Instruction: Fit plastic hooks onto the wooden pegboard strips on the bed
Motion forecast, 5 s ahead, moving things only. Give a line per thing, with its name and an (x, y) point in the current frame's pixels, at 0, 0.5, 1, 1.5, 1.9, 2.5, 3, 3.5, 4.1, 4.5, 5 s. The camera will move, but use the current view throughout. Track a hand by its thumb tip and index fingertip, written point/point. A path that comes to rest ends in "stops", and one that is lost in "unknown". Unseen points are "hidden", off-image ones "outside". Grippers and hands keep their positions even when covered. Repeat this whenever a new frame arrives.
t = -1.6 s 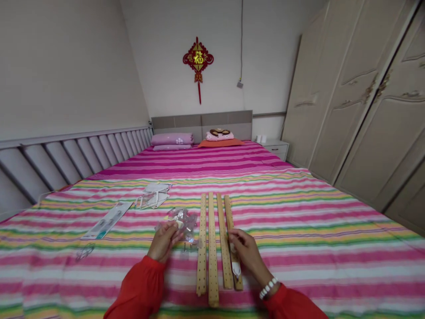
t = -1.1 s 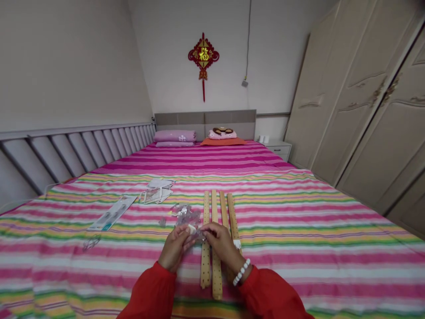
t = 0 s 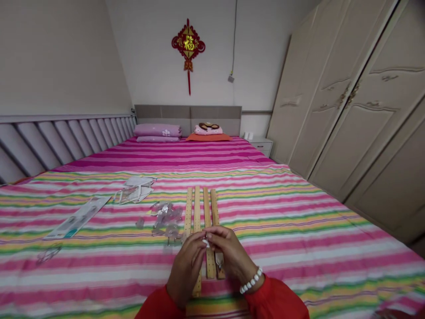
wooden pegboard strip: (216, 222) (216, 222) (216, 222) (216, 222) (216, 222) (216, 222) (216, 222) (216, 222) (216, 222) (219, 230) (219, 232)
white plastic hook: (206, 242) (216, 241) (217, 244) (219, 242) (219, 233) (217, 222) stops
left hand: (205, 249)/(209, 248) (212, 248)/(216, 248) (216, 249)/(212, 248) (220, 249)/(214, 246) (220, 234)/(214, 235) (216, 223)/(214, 220) (211, 226)/(216, 224) (211, 228)/(216, 225) (213, 226)/(218, 224) (215, 227)/(219, 228) (210, 225)/(215, 226)
right hand: (206, 234)/(205, 230) (218, 236)/(215, 232) (220, 247)/(219, 245) (221, 246)/(220, 246) (224, 238)/(222, 243) (219, 220)/(221, 222) (219, 221)/(221, 223) (219, 221)/(221, 224) (219, 221)/(222, 224) stops

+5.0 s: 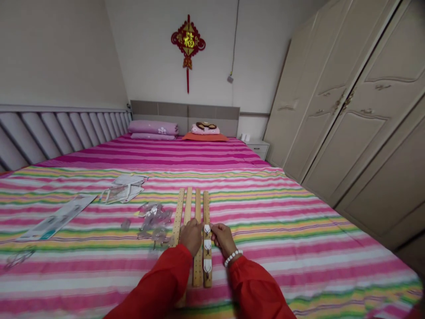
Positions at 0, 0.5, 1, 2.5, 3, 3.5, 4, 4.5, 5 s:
wooden pegboard strip: (207, 237) (208, 241) (209, 250) stops
white plastic hook: (207, 229) (208, 230) (210, 243) (210, 243) hidden hidden hidden hidden (211, 240)
white plastic hook: hidden hidden hidden (149, 213) (196, 242) (203, 247) (209, 244) (205, 243) (211, 245)
left hand: (199, 229)/(205, 229) (200, 231)/(205, 231) (196, 238)/(202, 235) (149, 217)/(146, 217) (196, 244)/(194, 245) (203, 254)/(202, 256) (207, 252)/(203, 242) (204, 245)/(207, 247) (210, 251)/(208, 241)
right hand: (210, 222)/(213, 231) (212, 224)/(214, 239) (215, 235)/(218, 250) (215, 236)/(215, 243) (202, 256)/(202, 233) (210, 242)/(208, 235) (216, 244)/(217, 239) (209, 254)/(211, 250) (216, 247)/(213, 243)

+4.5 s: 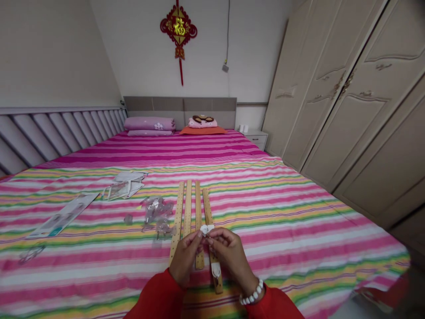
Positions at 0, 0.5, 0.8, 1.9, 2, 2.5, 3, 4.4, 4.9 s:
white plastic hook: (205, 230) (211, 232) (210, 232) (205, 231) (206, 231) (210, 233) (212, 238) (211, 234) (214, 234)
left hand: (204, 232)/(208, 235) (210, 237)/(209, 229) (210, 237)/(207, 230) (207, 231)/(206, 241) (208, 231)/(207, 241) (210, 235)/(208, 232) (210, 235)/(209, 238) (214, 231)/(211, 230) (217, 239)/(216, 232)
right hand: (209, 240)/(211, 236) (215, 233)/(213, 230) (213, 235)/(210, 233) (213, 236)/(212, 229) (209, 241)/(211, 229) (214, 238)/(211, 235) (216, 237)/(215, 232) (213, 234)/(216, 232) (214, 226)/(214, 227)

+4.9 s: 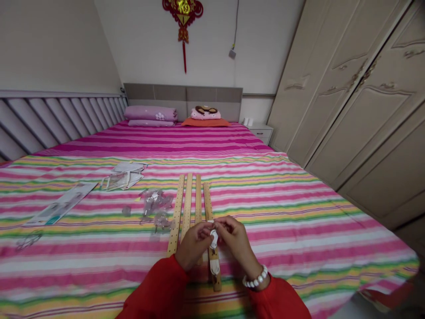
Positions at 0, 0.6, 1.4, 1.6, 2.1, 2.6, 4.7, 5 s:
white plastic hook: (211, 224) (211, 224) (211, 224) (211, 224) (211, 224) (211, 224) (213, 241) (213, 241)
white plastic hook: (213, 231) (210, 219) (209, 211) (209, 210) (209, 211) (210, 211) (210, 224) (210, 223)
left hand: (217, 237)/(215, 228) (213, 212)/(210, 214) (213, 209)/(207, 208) (212, 209)/(209, 208) (210, 208)/(208, 208) (210, 209)/(207, 208) (202, 238)/(211, 224) (153, 200)/(155, 201)
right hand: (214, 223)/(214, 223) (213, 220)/(216, 224) (211, 209)/(213, 213) (211, 209)/(214, 213) (211, 206)/(215, 212) (211, 207)/(216, 212) (212, 217)/(218, 228) (212, 214)/(219, 228)

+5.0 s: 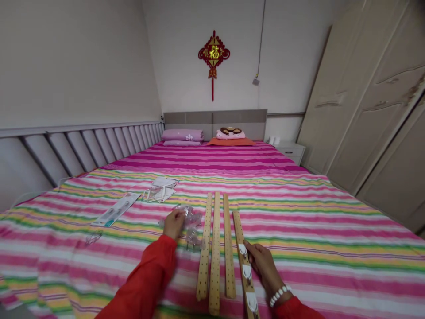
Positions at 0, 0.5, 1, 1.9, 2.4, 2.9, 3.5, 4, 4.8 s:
white plastic hook: hidden hidden hidden hidden (200, 216) (240, 241) (246, 239) (241, 227) (239, 232)
left hand: (186, 215)/(187, 216) (182, 221)/(181, 223) unknown
right hand: (245, 239)/(252, 257) (245, 240)/(253, 257) (245, 240)/(253, 256) (245, 239)/(252, 254) (249, 239)/(254, 254) (247, 247)/(244, 248) (244, 246)/(248, 245) (244, 226)/(246, 230) (241, 229)/(245, 231)

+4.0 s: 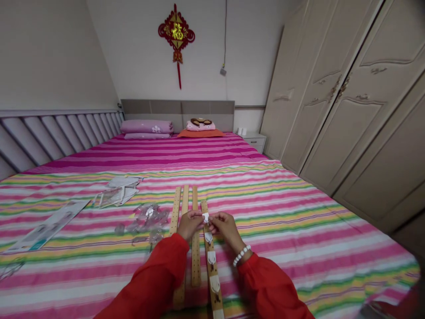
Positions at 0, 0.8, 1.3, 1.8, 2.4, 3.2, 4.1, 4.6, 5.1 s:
white plastic hook: (212, 257) (212, 257) (212, 257) (212, 257) (212, 258) (212, 267) stops
white plastic hook: (206, 217) (206, 222) (206, 222) (207, 222) (207, 224) (207, 230) (207, 230) (205, 229) hidden
white plastic hook: hidden hidden hidden hidden hidden hidden hidden (170, 225) (198, 235)
left hand: (209, 216)/(204, 215) (204, 222)/(205, 220) (203, 224)/(207, 224) (203, 229)/(210, 227) (201, 229)/(206, 219) (180, 222)/(185, 218) unknown
right hand: (208, 216)/(211, 219) (208, 219)/(212, 220) (207, 219)/(212, 220) (208, 222)/(212, 222) (207, 221)/(210, 225) (209, 228)/(211, 237) (211, 226)/(213, 237) (208, 229)/(208, 230) (197, 242)/(197, 226)

